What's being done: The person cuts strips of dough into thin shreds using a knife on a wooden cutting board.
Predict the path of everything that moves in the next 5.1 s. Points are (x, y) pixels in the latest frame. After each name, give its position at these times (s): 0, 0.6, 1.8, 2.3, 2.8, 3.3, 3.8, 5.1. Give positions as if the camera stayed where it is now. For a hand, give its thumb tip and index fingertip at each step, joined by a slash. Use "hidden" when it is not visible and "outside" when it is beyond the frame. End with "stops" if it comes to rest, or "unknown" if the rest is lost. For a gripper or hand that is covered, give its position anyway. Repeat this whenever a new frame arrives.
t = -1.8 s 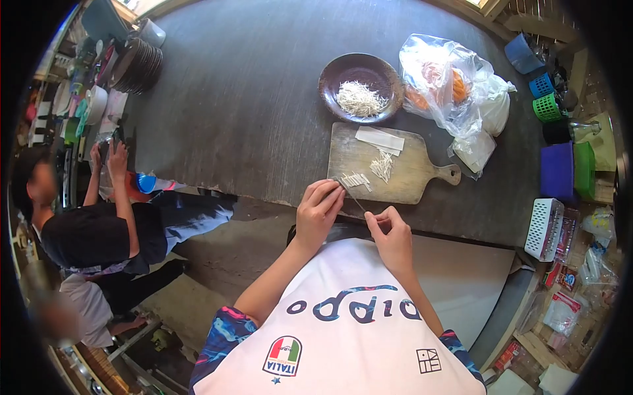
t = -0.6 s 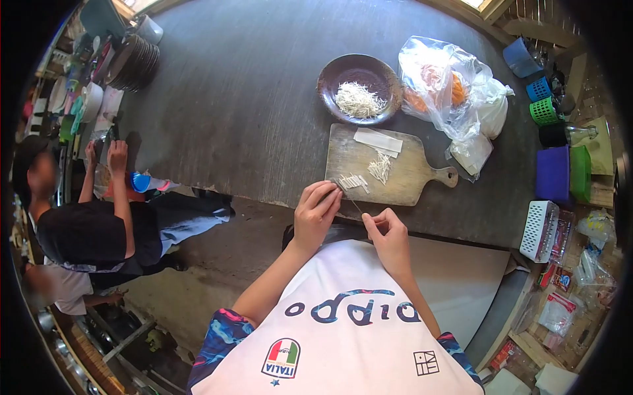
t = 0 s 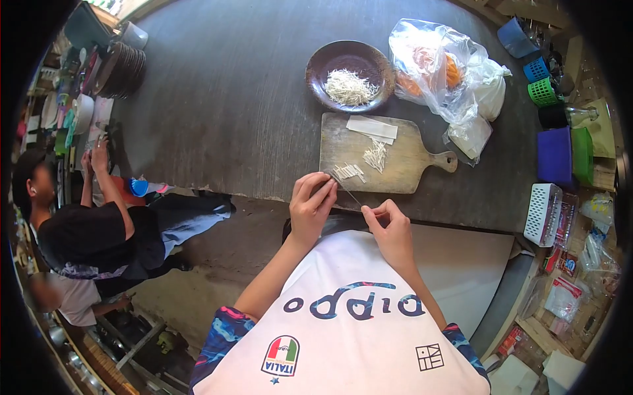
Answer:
small kitchen knife: (351, 196) (354, 195) (351, 196) (353, 197) (360, 198) (349, 195) (365, 183) (374, 191)
partly shredded dough strip: (345, 172) (346, 173) (345, 172) (345, 172) (345, 172) (346, 172) (366, 160) hidden
left hand: (332, 188)/(333, 180) (332, 188)/(333, 181) (333, 188)/(333, 181) (333, 187)/(333, 181) (332, 184)/(330, 175) (309, 179)/(309, 168) (309, 172)/(308, 159) (385, 130)/(384, 124)
right hand: (364, 209)/(374, 217) (365, 207)/(373, 216) (365, 210)/(373, 220) (366, 211)/(374, 222) (372, 212)/(379, 224) (364, 208)/(367, 213) (374, 201)/(376, 202) (384, 209)/(387, 210)

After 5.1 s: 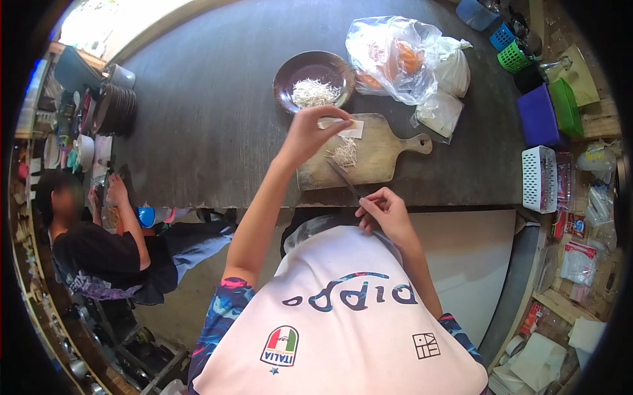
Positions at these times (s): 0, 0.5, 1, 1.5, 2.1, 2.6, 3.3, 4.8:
flat pale dough strip: (341, 125) (285, 162) (319, 167) (317, 173) (319, 171) (320, 171) stops
left hand: (346, 124)/(345, 119) (282, 159)/(283, 156) (323, 171)/(324, 160) (329, 175)/(328, 166) stops
right hand: (363, 200)/(367, 201) (357, 190)/(360, 193) (359, 193)/(363, 194) (353, 192)/(359, 192) (360, 194)/(369, 198) (360, 192)/(370, 200) (364, 193)/(375, 200) (365, 196)/(376, 202)

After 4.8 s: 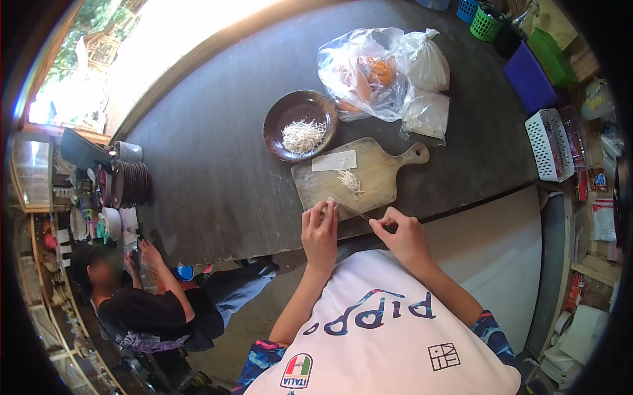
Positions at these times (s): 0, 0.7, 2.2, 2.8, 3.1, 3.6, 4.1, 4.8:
small kitchen knife: (359, 213) (358, 214) (341, 208) (348, 212) (348, 212) (353, 216) (358, 217) (347, 213)
right hand: (371, 223)/(384, 225) (372, 224)/(384, 227) (355, 217)/(367, 219) (362, 221)/(374, 223) (360, 221)/(372, 223) (367, 225)/(378, 227) (370, 226)/(382, 229) (360, 221)/(372, 224)

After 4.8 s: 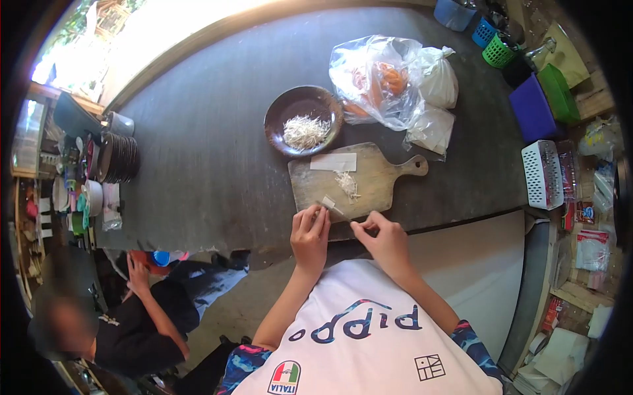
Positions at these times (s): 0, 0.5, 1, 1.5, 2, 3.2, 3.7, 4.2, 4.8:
small kitchen knife: (342, 215) (344, 217) (344, 219) (348, 221) (352, 223) (344, 220) (347, 225) stops
right hand: (355, 225)/(365, 230) (356, 229)/(368, 234) (356, 229)/(368, 233) (359, 230)/(371, 234) (364, 234)/(374, 238) (353, 229)/(365, 233) (359, 234)/(370, 238) stops

